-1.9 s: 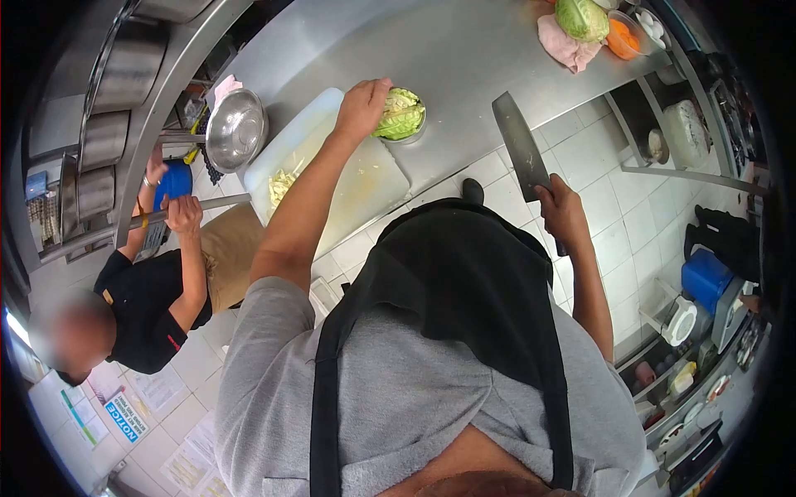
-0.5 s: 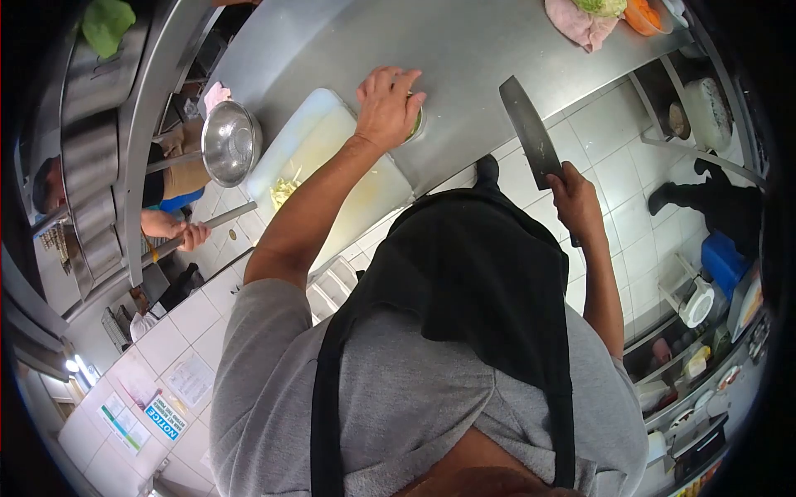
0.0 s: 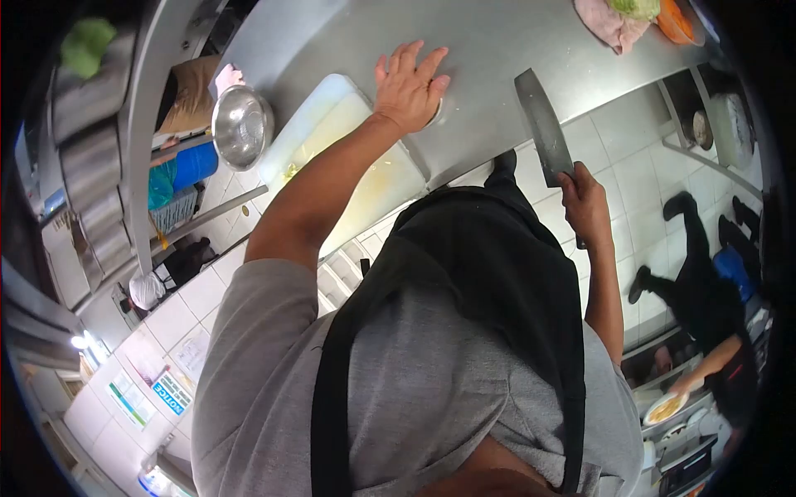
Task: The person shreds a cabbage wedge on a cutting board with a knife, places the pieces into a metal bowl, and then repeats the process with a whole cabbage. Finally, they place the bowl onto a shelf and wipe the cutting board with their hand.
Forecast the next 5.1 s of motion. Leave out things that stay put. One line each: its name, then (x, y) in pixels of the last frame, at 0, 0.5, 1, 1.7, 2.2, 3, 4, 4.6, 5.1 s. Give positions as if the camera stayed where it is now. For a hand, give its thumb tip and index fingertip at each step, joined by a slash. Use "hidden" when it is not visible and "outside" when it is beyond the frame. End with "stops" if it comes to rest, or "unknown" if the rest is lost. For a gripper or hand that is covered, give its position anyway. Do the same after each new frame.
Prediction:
steel cleaver: (552, 149) (531, 150) (410, 184) (352, 160) stops
small metal bowl of cabbage: (434, 112) (434, 112) (434, 112) (434, 112) (434, 112) (434, 112) hidden (400, 98) (407, 116)
handful of shredded cabbage: (291, 173) (291, 173) (311, 176) (288, 200) (365, 83) (430, 87) hidden (404, 90) (404, 94)
left hand: (445, 81)/(442, 50) (334, 164)/(295, 151) (323, 195)/(292, 177) (262, 205)/(267, 199) (361, 103)/(360, 96) (428, 109)/(398, 80) (419, 86)/(407, 78) (340, 80)/(364, 64) (350, 82)/(363, 65)
right hand: (563, 175)/(570, 182) (534, 184)/(542, 199) (419, 222)/(431, 215) (380, 199)/(367, 174) (437, 214)/(438, 193) (394, 71)/(394, 62) (389, 71)/(393, 51) (398, 125)/(379, 74) (397, 108)/(376, 89)

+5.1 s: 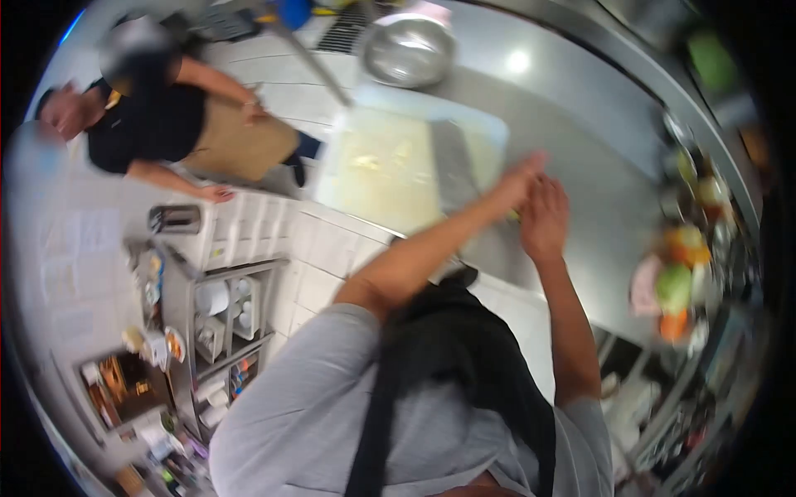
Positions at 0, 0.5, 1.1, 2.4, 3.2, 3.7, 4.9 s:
steel cleaver: (454, 176) (454, 176) (454, 176) (454, 176) (454, 176) (454, 183) (471, 193)
small metal bowl of cabbage: (517, 211) (524, 208) (497, 197) outside hidden hidden hidden
handful of shredded cabbage: (535, 201) (528, 201) (488, 192) outside hidden hidden hidden
left hand: (537, 159)/(544, 158) (536, 162)/(542, 155) (490, 265)/(496, 141) outside outside outside (367, 179)/(353, 138)
right hand: (526, 204)/(533, 179) (516, 225)/(529, 180) (471, 248)/(490, 140) outside (234, 52)/(243, 7) (436, 231)/(456, 216) (459, 237)/(471, 214)

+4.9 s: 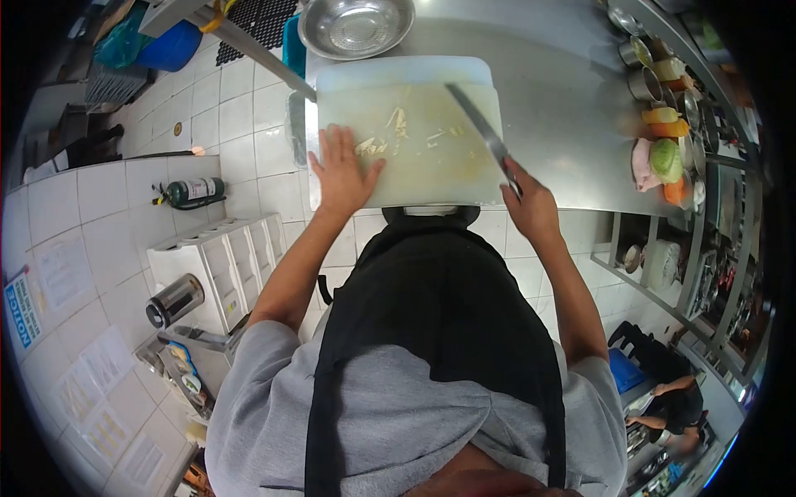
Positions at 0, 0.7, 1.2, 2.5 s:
steel cleaver: (490, 139) (506, 175) (428, 181) (443, 122)
leftover cabbage scraps: (381, 140) (406, 154) (399, 150) hidden
left hand: (380, 163)/(346, 128) (397, 163)/(376, 123) (409, 146)/(374, 115) (261, 119)/(225, 102)
right hand: (504, 186)/(506, 160) (510, 209)/(505, 200) (439, 214)/(436, 211) (463, 168)/(476, 134)

